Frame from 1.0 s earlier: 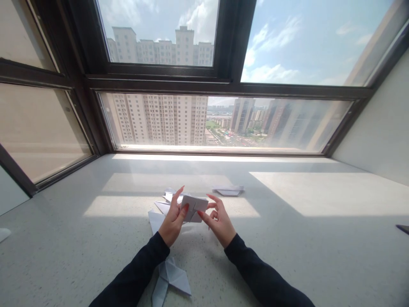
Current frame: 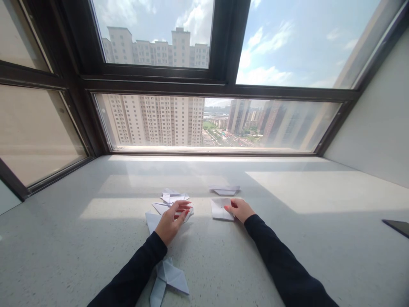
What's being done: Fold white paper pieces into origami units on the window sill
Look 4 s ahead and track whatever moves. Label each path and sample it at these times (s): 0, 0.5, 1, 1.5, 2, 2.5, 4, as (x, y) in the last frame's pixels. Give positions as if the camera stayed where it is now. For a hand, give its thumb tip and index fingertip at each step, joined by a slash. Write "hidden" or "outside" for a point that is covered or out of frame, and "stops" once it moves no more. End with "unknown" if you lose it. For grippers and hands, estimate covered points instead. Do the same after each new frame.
square folded paper unit: (222, 209) (234, 204) stops
pinwheel-shaped folded paper: (187, 214) (187, 214) (187, 214) (187, 214) (187, 214) (187, 214) (199, 227)
left hand: (190, 211)/(190, 204) (173, 197)/(182, 200) (172, 196)/(181, 199) (169, 194)/(179, 199) (170, 195)/(180, 200) (171, 195)/(179, 200) (170, 205)/(171, 201)
right hand: (225, 206)/(227, 209) (239, 200)/(236, 202) (238, 201)/(237, 198) (239, 195)/(241, 190) (236, 199)/(239, 194) (236, 197)/(238, 194) (191, 222)/(191, 205)

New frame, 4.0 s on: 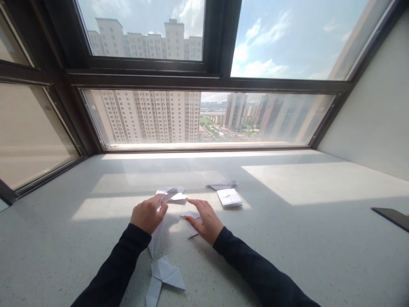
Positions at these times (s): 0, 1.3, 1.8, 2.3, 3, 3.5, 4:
triangular folded paper plane: (155, 240) (192, 196) (185, 205) (183, 207) (180, 205) (181, 195) (210, 179)
triangular folded paper plane: (167, 196) (170, 204) (171, 200) hidden hidden hidden hidden
left hand: (164, 203)/(166, 199) (177, 206)/(173, 196) (179, 217)/(186, 211) (184, 215)/(189, 210) (185, 210)/(191, 204) (177, 200)/(189, 200) (169, 206)/(176, 202)
right hand: (187, 218)/(186, 202) (189, 209)/(189, 211) (187, 217)/(188, 221) (188, 220)/(188, 221) (183, 218)/(184, 228) (188, 212)/(186, 224) (207, 196)/(202, 205)

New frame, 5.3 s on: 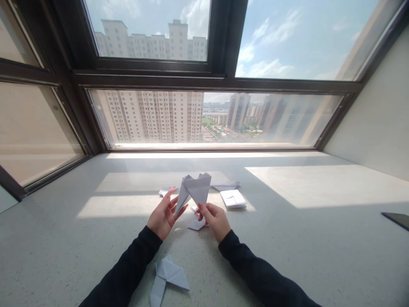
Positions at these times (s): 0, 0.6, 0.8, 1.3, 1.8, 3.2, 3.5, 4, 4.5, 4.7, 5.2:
triangular folded paper plane: (199, 188) (203, 184) (206, 184) (211, 181) (193, 191) (187, 193) (178, 190) (199, 203) (208, 218) (214, 220) (248, 219)
triangular folded paper plane: (183, 197) (191, 202) (194, 201) (189, 199) (180, 190) hidden hidden hidden hidden hidden hidden
left hand: (174, 197)/(173, 188) (186, 214)/(196, 207) (188, 215)/(192, 200) (191, 208)/(190, 207) (194, 214)/(191, 201) (192, 208)/(195, 207) (184, 202)/(188, 202) (200, 219)/(205, 222) (202, 230)/(201, 241) (202, 231)/(202, 239) (197, 223)/(199, 233)
right hand: (200, 204)/(197, 216) (202, 202)/(198, 207) (205, 200)/(201, 206) (209, 199)/(203, 205) (194, 209)/(193, 219) (192, 213)/(192, 227) (197, 207)/(193, 218) (201, 205)/(199, 206) (207, 211)/(206, 207) (214, 215)/(213, 214) (248, 215)/(251, 219)

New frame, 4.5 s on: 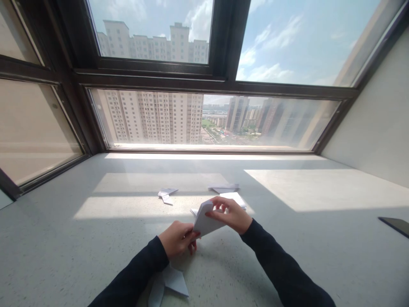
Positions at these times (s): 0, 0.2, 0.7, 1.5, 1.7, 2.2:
triangular folded paper plane: (207, 221) (213, 222) (246, 222) stops
left hand: (201, 233)/(200, 244) (201, 233)/(201, 242) (196, 225)/(198, 236) (189, 216)/(192, 221) (186, 212)/(189, 218) (171, 204)/(173, 197)
right hand: (206, 214)/(205, 209) (213, 217)/(212, 216) (246, 218)/(250, 222) (248, 213)/(258, 209) (247, 205)/(254, 202) (194, 220)/(191, 206)

